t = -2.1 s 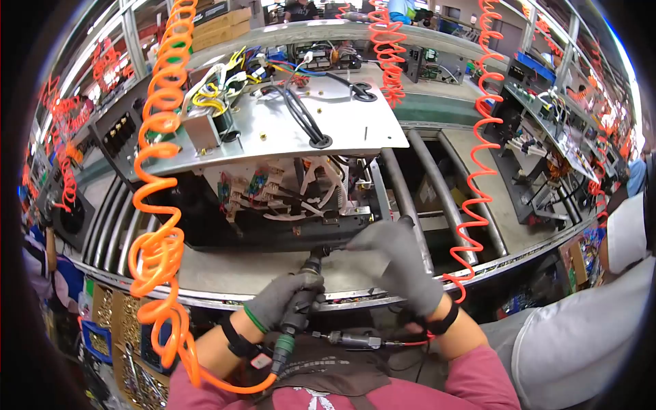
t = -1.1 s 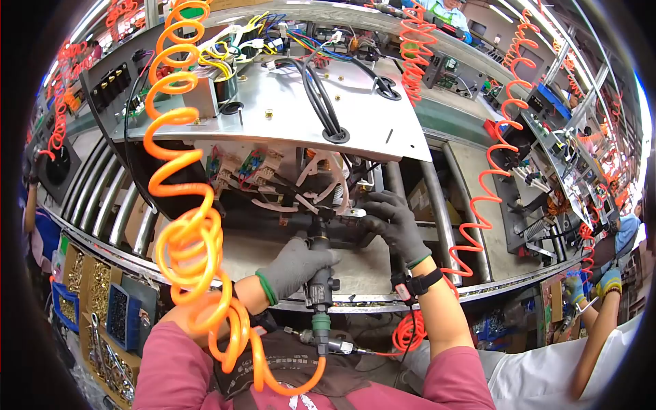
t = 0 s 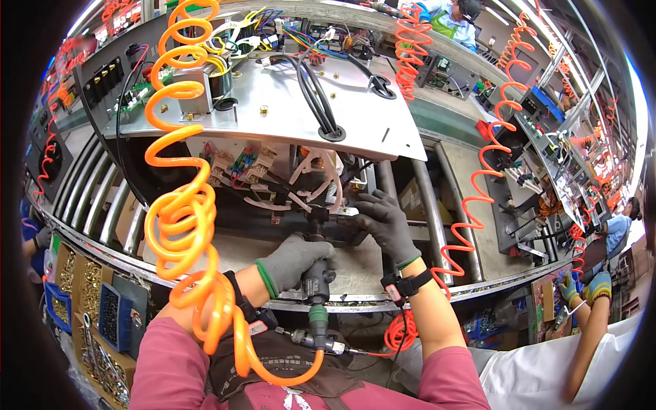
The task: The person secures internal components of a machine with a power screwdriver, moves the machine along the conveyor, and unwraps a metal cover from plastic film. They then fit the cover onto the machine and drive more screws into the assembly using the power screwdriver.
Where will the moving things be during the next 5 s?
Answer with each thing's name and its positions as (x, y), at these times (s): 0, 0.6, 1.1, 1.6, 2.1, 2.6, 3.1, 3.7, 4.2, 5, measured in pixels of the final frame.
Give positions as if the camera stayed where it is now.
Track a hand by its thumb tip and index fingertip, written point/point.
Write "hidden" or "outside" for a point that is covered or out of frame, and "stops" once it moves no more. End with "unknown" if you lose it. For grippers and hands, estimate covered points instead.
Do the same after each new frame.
black and green pneumatic ratchet driver: (318, 272) (309, 274) (217, 334) (151, 360) (144, 304) (148, 293) (150, 303) (150, 303) (150, 303) (128, 299)
left hand: (335, 254)/(332, 252) (329, 247)/(331, 247) (248, 298)/(262, 299) (169, 367)/(190, 330) (159, 316)/(166, 278) (163, 301)/(163, 277) (175, 287)/(167, 279) (183, 282)/(181, 273) (185, 281)/(188, 258) (170, 285)/(182, 258)
right hand: (357, 222)/(358, 202) (358, 220)/(357, 204) (357, 221)/(358, 205) (359, 220)/(358, 205) (360, 219)/(359, 203) (361, 217)/(359, 203) (373, 203)/(369, 197) (371, 201)/(368, 197) (167, 320)/(161, 283) (141, 313)/(135, 293)

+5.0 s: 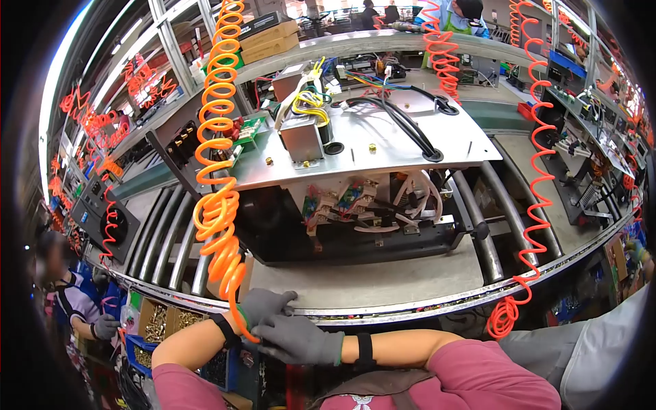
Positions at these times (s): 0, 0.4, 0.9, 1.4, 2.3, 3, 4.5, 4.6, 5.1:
black and green pneumatic ratchet driver: (259, 334) (245, 333) (252, 339) (275, 329) (275, 329) (275, 329) (275, 329) hidden hidden
machine chassis with silver top plate: (346, 169) (346, 169) (346, 169) (346, 169) (348, 166) (331, 197) (320, 207) (304, 214) (297, 219)
silver pneumatic screwdriver: (426, 347) (426, 347) (426, 347) (426, 347) (426, 347) (426, 347) (466, 361) (485, 354) (479, 248)
left hand: (286, 319)/(294, 293) (273, 285)/(270, 274) (260, 352)/(259, 320) (211, 308)/(178, 270) (278, 156)/(255, 154) (260, 255)/(246, 233) (334, 308)/(343, 307) (319, 310)/(328, 308) (311, 313)/(300, 299)
right hand: (264, 347)/(257, 331) (252, 345)/(241, 318) (257, 344)/(252, 331) (476, 218)/(474, 211) (452, 234)/(450, 215) (459, 263)/(457, 250) (468, 371)/(469, 357) (495, 367)/(490, 351) (487, 251)/(483, 260)

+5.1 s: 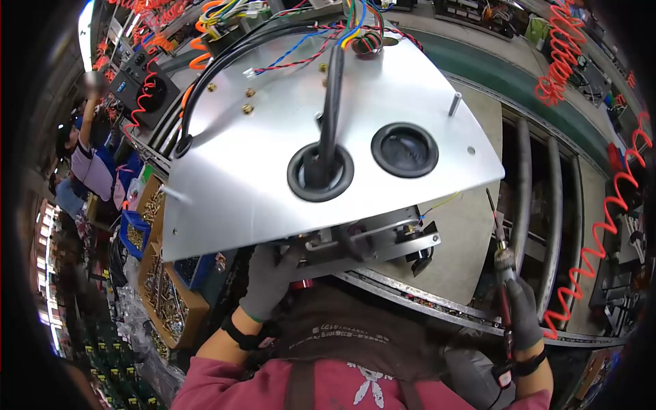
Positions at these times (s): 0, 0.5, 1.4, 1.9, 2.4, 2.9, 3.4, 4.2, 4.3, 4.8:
machine chassis with silver top plate: (308, 138) (336, 111) stops
silver pneumatic screwdriver: (505, 272) (497, 151) (461, 94) stops
silver ratchet wrench with socket: (159, 279) (159, 279) (159, 279) (159, 279) (153, 283) (149, 268) (279, 317) hidden hidden hidden
left hand: (292, 249)/(288, 226) (311, 270)/(304, 251) (355, 283)/(345, 267) (334, 287)/(322, 272) (162, 288)/(157, 284) (152, 278)/(149, 274) (277, 326)/(306, 306) (322, 284)/(301, 267) (325, 286)/(305, 265) (327, 285)/(307, 270)
right hand: (510, 282)/(501, 287) (501, 153)/(497, 158) (468, 105)/(473, 97) (488, 210)/(479, 207) (474, 261)/(469, 259) (414, 305)/(409, 300) (358, 356)/(333, 329) (496, 217)/(477, 213) (495, 220)/(476, 214) (481, 219)/(461, 223)

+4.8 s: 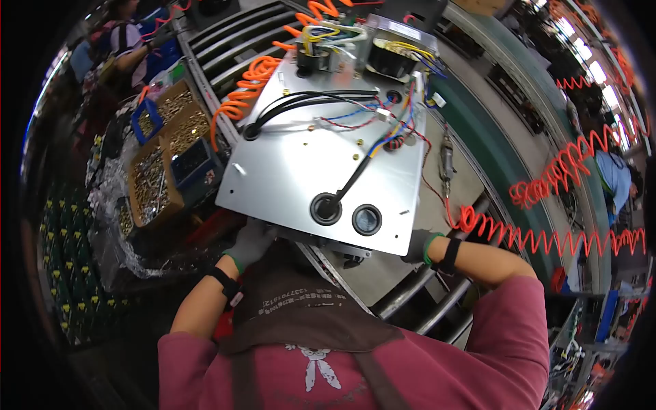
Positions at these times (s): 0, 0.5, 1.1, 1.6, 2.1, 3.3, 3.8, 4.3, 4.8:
machine chassis with silver top plate: (336, 149) (336, 149) (336, 149) (337, 143) (295, 146) (312, 197) (260, 293) (52, 230) (52, 230)
silver ratchet wrench with socket: hidden (377, 262) (207, 219) (150, 161) (149, 171) stops
left hand: (277, 230)/(269, 214) (265, 249)/(262, 227) (184, 242)/(185, 230) (153, 180)/(149, 166) (258, 239)/(268, 218) (243, 234)/(252, 226) (264, 269)/(273, 257) (171, 276)/(161, 258) (106, 241)/(100, 240)
right hand: (400, 247)/(386, 241) (389, 278)/(394, 274) (347, 264)/(349, 249) (347, 249)/(349, 245) (318, 257)/(317, 249) (289, 284)/(294, 281) (303, 318)/(312, 317) (297, 323)/(306, 323) (244, 328)/(245, 321)

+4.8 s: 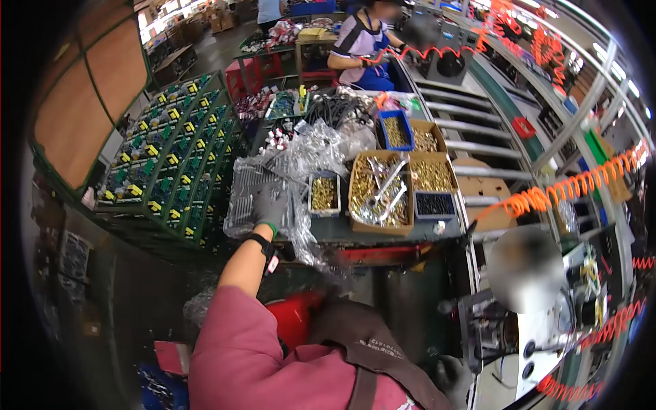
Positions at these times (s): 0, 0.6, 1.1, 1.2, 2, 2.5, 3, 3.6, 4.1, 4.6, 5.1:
dark metal cover with vent slots: (254, 200) (254, 200) (254, 200) (254, 200) (266, 200) (264, 201) (266, 190) (261, 176) (279, 180) stops
clear plastic wrapping film: (294, 215) (294, 215) (294, 215) (294, 215) (292, 205) (291, 201) (285, 182) (288, 166) (292, 175) (292, 181) (299, 181)
left hand: (283, 194)/(269, 185) (277, 154)/(271, 150) (336, 140)/(325, 125) (308, 143)/(301, 133) (235, 215)/(232, 217) (234, 227)/(232, 220) (250, 235)/(252, 227) (259, 177)/(253, 155) (275, 176)/(255, 152) (276, 179)/(259, 157) (282, 175)/(266, 151)
right hand: (440, 365)/(445, 359) (381, 254)/(380, 242) (315, 191)/(317, 185) (308, 190)/(310, 185) (294, 205)/(303, 200) (292, 192)/(294, 196) (271, 144)/(263, 142) (304, 136)/(294, 129) (261, 133)/(275, 115) (253, 140)/(265, 130) (265, 138)/(275, 131)

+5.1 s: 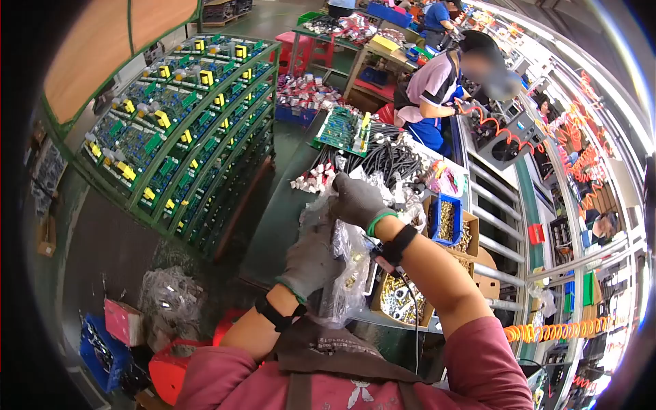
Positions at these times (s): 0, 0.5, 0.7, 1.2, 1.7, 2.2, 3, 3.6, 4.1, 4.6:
dark metal cover with vent slots: (328, 256) (310, 242) (301, 245) (291, 250) (252, 276) (248, 302) (266, 306) (255, 310) (295, 313) (324, 333)
clear plastic wrapping film: (348, 261) (355, 237) (353, 264) (314, 288) (371, 306) (376, 319) (398, 345) (339, 330) (382, 346) (393, 358)
left hand: (339, 261)/(327, 216) (305, 240)/(289, 208) (281, 240)/(273, 217) (266, 248)/(261, 245) (210, 265)/(221, 268) (194, 284)/(206, 282) (212, 291)/(221, 279) (243, 275)/(251, 266) (266, 274)/(281, 267) (295, 326)/(290, 306)
right hand: (330, 198)/(342, 189) (398, 212)/(400, 213) (403, 239)/(404, 241) (294, 292)/(286, 290) (414, 319)/(404, 316) (448, 316)/(443, 323) (359, 302)/(356, 302) (341, 297)/(337, 302) (329, 371)/(312, 361) (333, 367)/(321, 353)

